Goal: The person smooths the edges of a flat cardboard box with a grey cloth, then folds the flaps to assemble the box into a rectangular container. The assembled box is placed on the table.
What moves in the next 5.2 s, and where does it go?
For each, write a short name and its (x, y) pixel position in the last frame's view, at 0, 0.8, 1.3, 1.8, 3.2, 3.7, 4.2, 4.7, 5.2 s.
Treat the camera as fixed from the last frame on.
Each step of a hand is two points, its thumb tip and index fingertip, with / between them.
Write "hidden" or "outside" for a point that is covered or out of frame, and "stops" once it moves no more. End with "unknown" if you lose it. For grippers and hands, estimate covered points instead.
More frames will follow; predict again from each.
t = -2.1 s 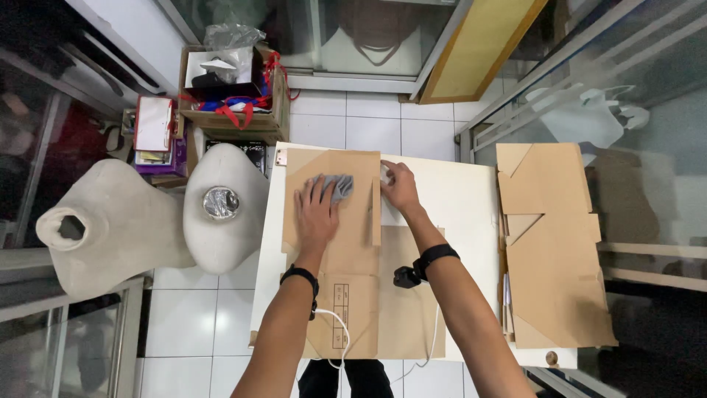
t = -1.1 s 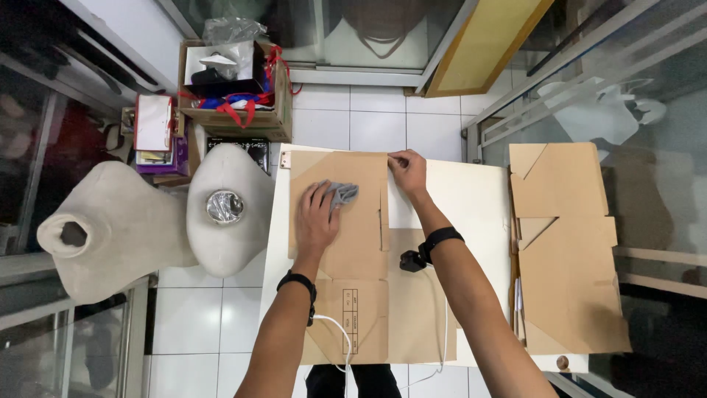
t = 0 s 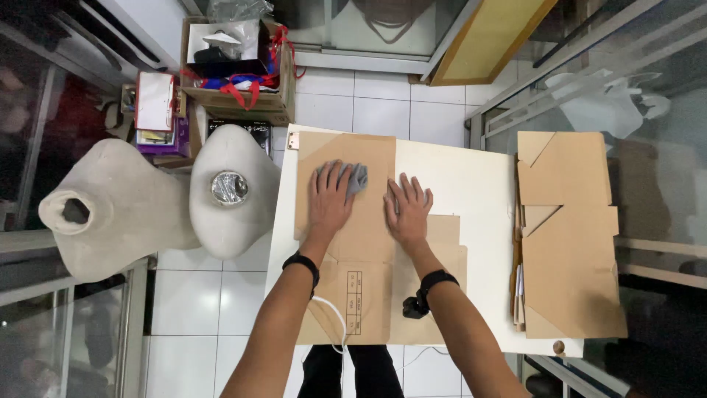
grey cloth: (349, 179) (383, 146) (349, 176) (377, 148) (313, 189) (386, 171) (339, 191) (328, 201) (382, 183)
left hand: (356, 194)/(350, 168) (396, 162)/(394, 134) (363, 193)/(354, 163) (391, 165)/(389, 134) (334, 199)/(320, 173) (398, 189)/(401, 160) (352, 209)/(353, 181) (346, 219)/(340, 188) (396, 199)/(399, 170)
right hand: (388, 203)/(393, 184) (384, 203)/(390, 180) (388, 202)/(392, 182) (399, 203)/(403, 177) (395, 202)/(391, 181) (402, 198)/(414, 174) (393, 198)/(393, 183) (400, 200)/(394, 182) (402, 203)/(409, 172)

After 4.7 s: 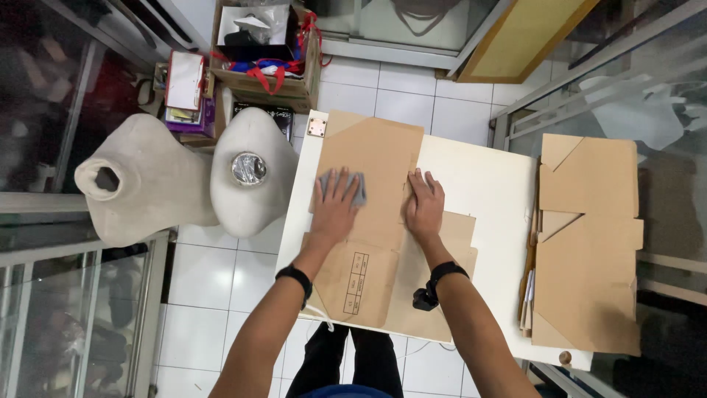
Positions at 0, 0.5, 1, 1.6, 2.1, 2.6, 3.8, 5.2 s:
grey cloth: (342, 188) (398, 174) (378, 217) (318, 178) (357, 237) (358, 233) (400, 187) (341, 204)
flat brown cardboard box: (382, 233) (376, 228) (375, 227) (383, 226) (376, 233) (381, 225) (382, 213) (387, 205)
left hand: (360, 207)/(355, 176) (410, 192)/(416, 162) (390, 237)/(395, 207) (338, 192)/(328, 163) (376, 258)/(377, 226) (376, 250)/(377, 218) (413, 204)/(411, 173) (360, 218)/(352, 188)
right hand: (415, 193)/(410, 173) (417, 195)/(426, 165) (417, 192)/(415, 173) (405, 189)/(411, 176) (402, 193)/(409, 178) (415, 249)/(420, 224) (426, 237)/(429, 214) (433, 235)/(432, 213)

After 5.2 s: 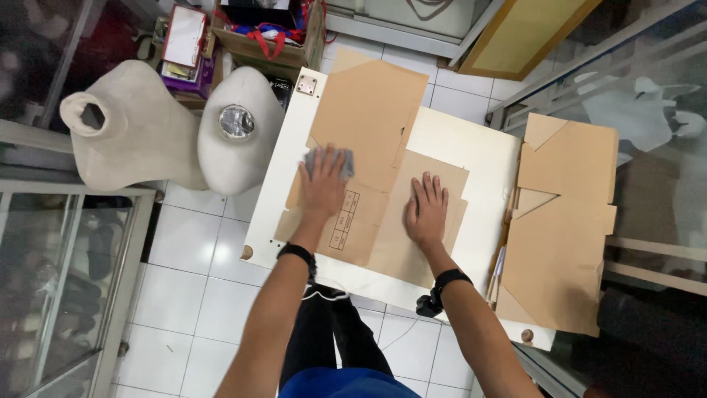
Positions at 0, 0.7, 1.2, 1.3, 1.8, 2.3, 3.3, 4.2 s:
grey cloth: (328, 164) (392, 186) (301, 182) (296, 170) (341, 185) (318, 182) (360, 250) (372, 239)
left hand: (345, 179)/(340, 149) (403, 206)/(409, 178) (322, 197)/(318, 169) (316, 179)/(308, 152) (364, 200)/(358, 172) (339, 196)/(333, 168) (374, 273)/(381, 244) (382, 265)/(394, 239)
right hand: (413, 200)/(414, 179) (417, 200)/(418, 178) (417, 201)/(417, 180) (415, 201)/(415, 181) (411, 199)/(411, 182) (414, 199)/(413, 183) (389, 251)/(396, 233) (399, 253)/(399, 237)

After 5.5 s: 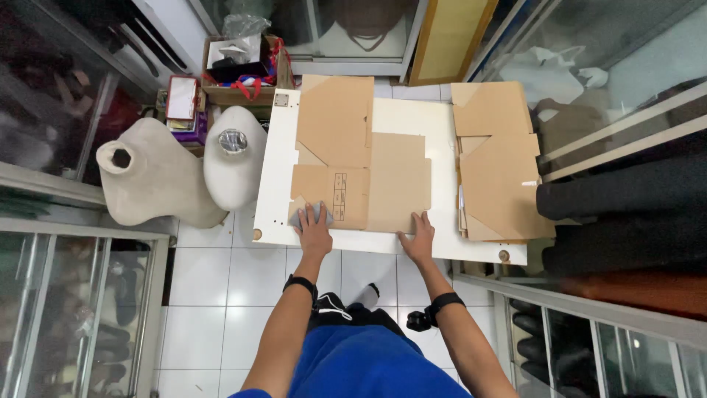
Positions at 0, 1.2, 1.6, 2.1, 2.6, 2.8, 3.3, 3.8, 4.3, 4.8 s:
grey cloth: (313, 218) (337, 128) (239, 130) (223, 184) (199, 170) (213, 177) (276, 202) (293, 211) (290, 215) (328, 205)
flat brown cardboard box: (353, 164) (365, 135) (283, 159) (274, 155) (282, 161) (289, 164) (306, 177) (301, 180) (289, 183) (351, 172)
left hand: (325, 229)/(321, 202) (333, 147)/(331, 113) (241, 145)/(236, 116) (224, 181)/(223, 166) (208, 188)/(199, 158) (224, 193)/(221, 166) (290, 212)/(290, 192) (313, 228)/(308, 201) (326, 231)/(301, 202) (356, 236)/(340, 200)
right hand: (396, 235)/(413, 212) (378, 175)/(381, 149) (263, 179)/(255, 161) (235, 210)/(241, 186) (283, 218)/(292, 194) (296, 219)/(309, 194) (336, 227)/(347, 202) (342, 222)/(362, 184) (353, 197)/(351, 178) (395, 220)/(406, 205)

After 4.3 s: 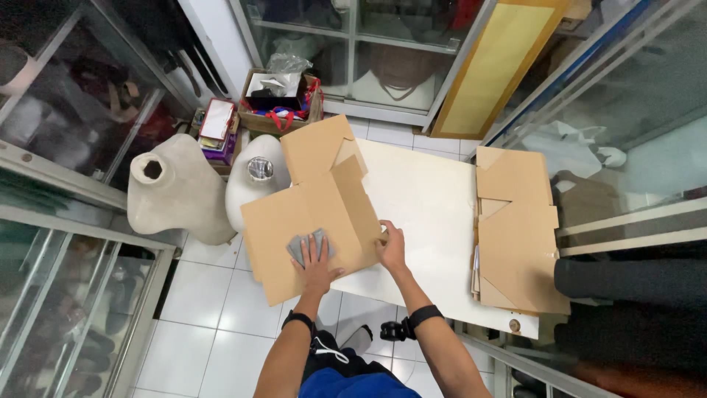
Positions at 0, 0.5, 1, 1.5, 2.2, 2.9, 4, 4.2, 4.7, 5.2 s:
grey cloth: (310, 248) (350, 245) (352, 237) (351, 224) (344, 223) (362, 200) (355, 183) (371, 192) (332, 175) (313, 209)
flat brown cardboard box: (315, 216) (378, 215) (378, 210) (377, 197) (377, 197) (377, 190) stops
left hand: (344, 270)/(323, 237) (373, 281)/(363, 241) (376, 272)/(366, 233) (373, 240)/(363, 213) (370, 236)/(353, 206) (374, 217)/(375, 193) (369, 198)/(367, 175) (380, 208)/(383, 185) (346, 190)/(343, 167) (329, 222)/(325, 200)
right hand: (377, 241)/(379, 222) (416, 272)/(429, 257) (397, 263)/(408, 245) (411, 242)/(417, 228) (411, 246)/(415, 229) (377, 216)/(385, 203) stops

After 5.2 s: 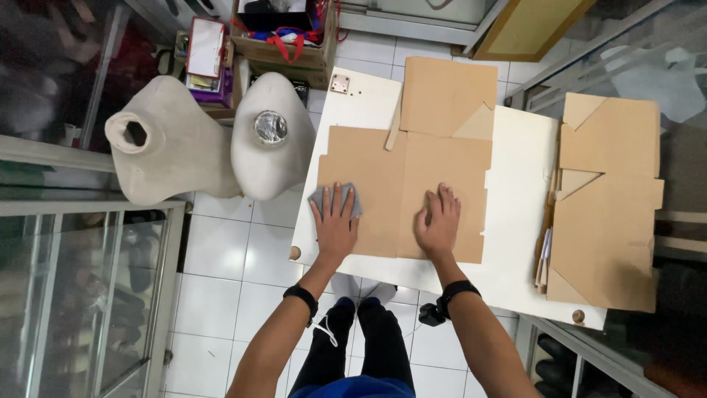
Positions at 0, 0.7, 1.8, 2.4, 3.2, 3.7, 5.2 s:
grey cloth: (336, 202) (366, 116) (378, 238) (432, 255) (435, 204) (439, 149) (472, 245)
flat brown cardboard box: (416, 172) (427, 170) (437, 168) (437, 168) (437, 168) (437, 168) (419, 226)
left hand: (358, 217)/(350, 189) (388, 136)/(383, 105) (399, 255)/(397, 228) (416, 214)/(417, 198) (412, 201)/(416, 178) (411, 196)/(410, 174) (417, 262)/(400, 233)
right hand: (425, 210)/(429, 192) (427, 205)/(440, 190) (449, 208)/(444, 204) (444, 256)/(448, 244) (425, 218)/(427, 188) (430, 155)/(436, 127) (461, 254)/(470, 228)

